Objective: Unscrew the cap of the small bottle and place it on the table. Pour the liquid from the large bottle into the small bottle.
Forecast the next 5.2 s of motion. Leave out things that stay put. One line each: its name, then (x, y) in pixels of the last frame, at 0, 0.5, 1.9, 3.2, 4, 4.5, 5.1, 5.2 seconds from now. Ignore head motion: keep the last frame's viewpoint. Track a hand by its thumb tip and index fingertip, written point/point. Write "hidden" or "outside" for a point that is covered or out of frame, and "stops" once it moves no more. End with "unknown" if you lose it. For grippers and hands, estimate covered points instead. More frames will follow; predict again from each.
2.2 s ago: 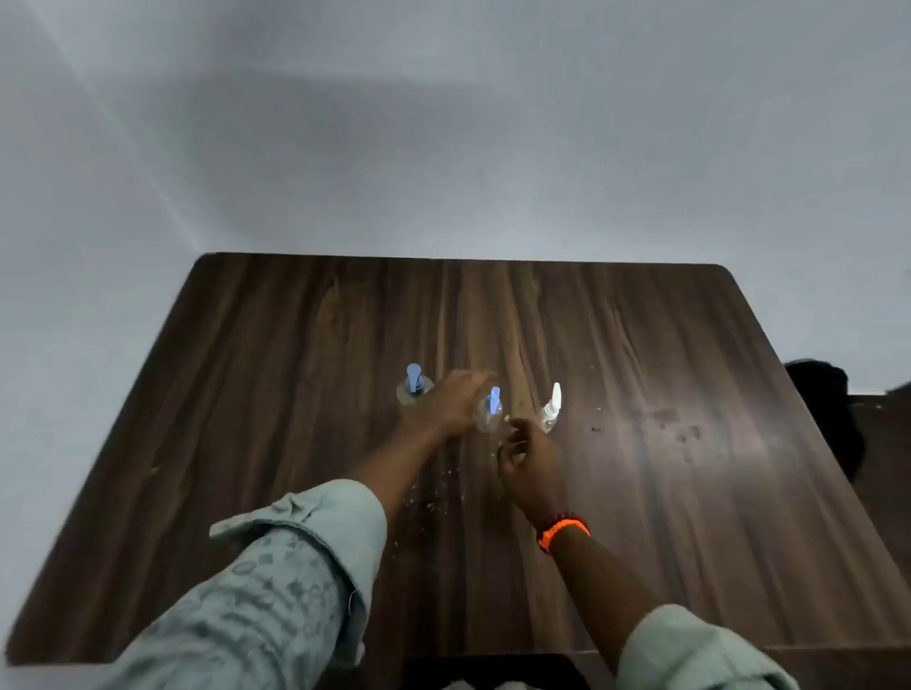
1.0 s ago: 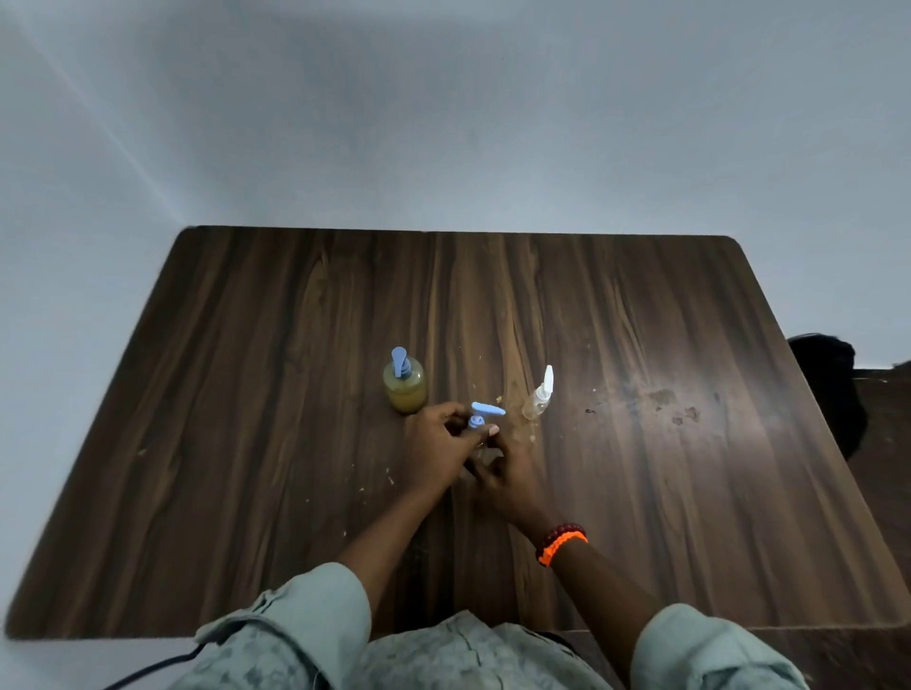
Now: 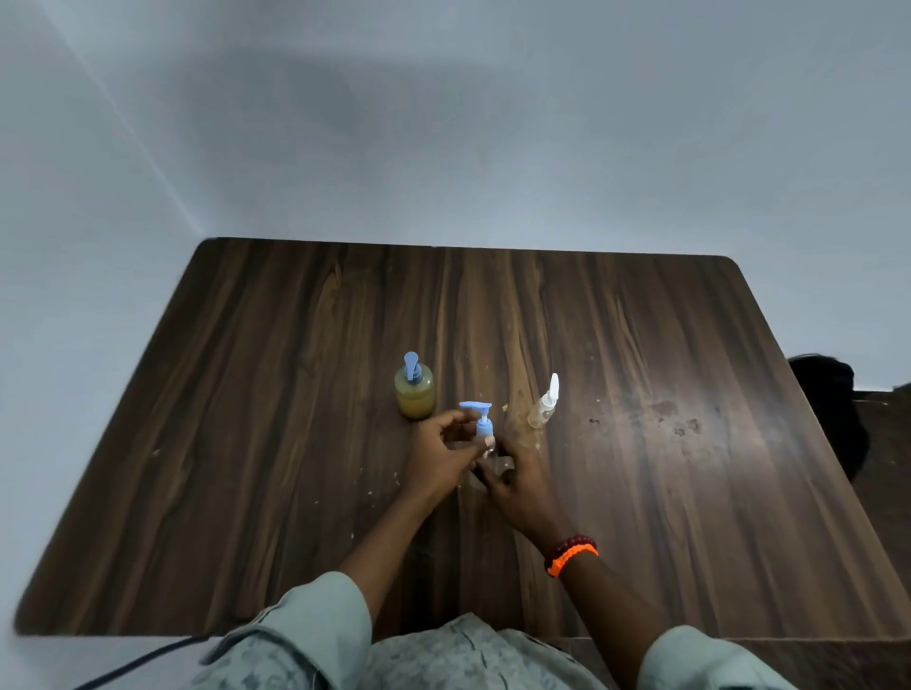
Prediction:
small clear bottle: (490, 455) (489, 465) (463, 465) (450, 475) (483, 489) (471, 487) (480, 486) (479, 485)
small blue pump cap with tube: (483, 418) (441, 395) hidden hidden (422, 465) stops
large pump bottle of yellow liquid: (414, 391) (414, 391) (414, 391) (488, 408) (541, 496) (540, 504) (533, 530) (532, 531)
left hand: (486, 442)/(476, 417) (465, 400)/(458, 393) (457, 492)/(457, 462) (457, 495)/(450, 463) (487, 518)/(485, 477) (477, 514)/(475, 473) (487, 510)/(491, 471) (488, 510)/(491, 471)
right hand: (477, 458)/(479, 438) (476, 472)/(484, 449) (454, 467)/(458, 449) (466, 426)/(487, 402) (512, 511)/(538, 461) (500, 512)/(526, 436) (495, 539)/(519, 465) (494, 538)/(516, 466)

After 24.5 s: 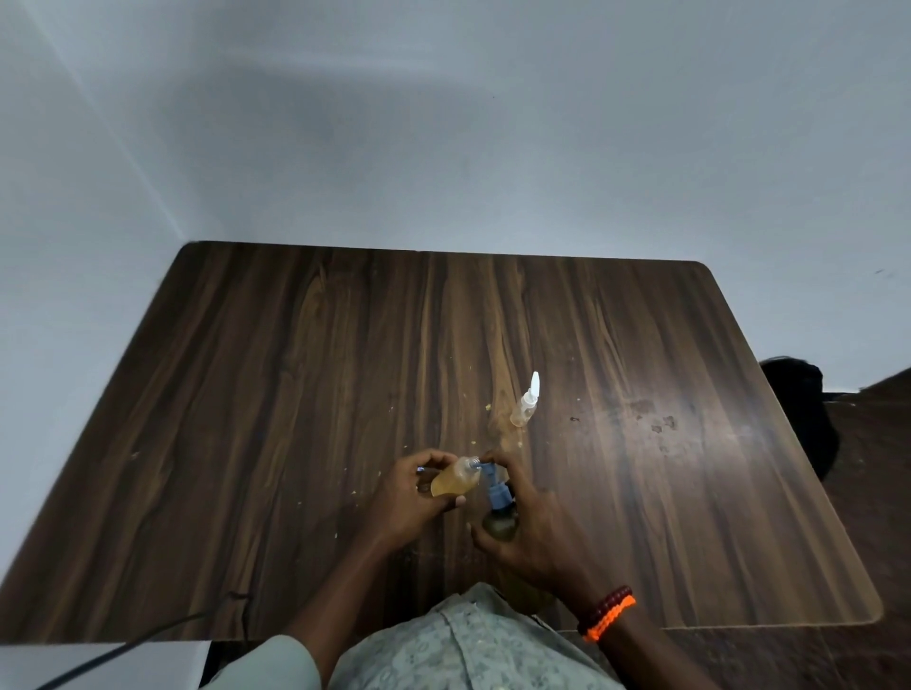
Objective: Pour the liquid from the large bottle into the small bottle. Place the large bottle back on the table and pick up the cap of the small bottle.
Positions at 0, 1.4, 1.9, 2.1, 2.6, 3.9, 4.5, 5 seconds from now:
small clear bottle: (454, 478) (455, 478) (455, 481) (455, 480) (456, 478) (410, 499) (415, 496) (404, 503)
large pump bottle of yellow liquid: (501, 518) (502, 516) (505, 516) (504, 514) (503, 514) (418, 405) (414, 400) (416, 398)
left hand: (465, 498)/(461, 467) (467, 500)/(461, 469) (466, 503)/(461, 470) (466, 502)/(461, 471) (465, 501)/(459, 469) (418, 523)/(408, 487) (425, 521)/(413, 484) (412, 528)/(400, 491)
right hand: (468, 521)/(481, 465) (471, 518)/(483, 464) (472, 520)/(482, 469) (471, 516)/(481, 461) (469, 515)/(480, 457) (413, 413)/(416, 381) (403, 403)/(393, 386) (452, 459)/(452, 453)

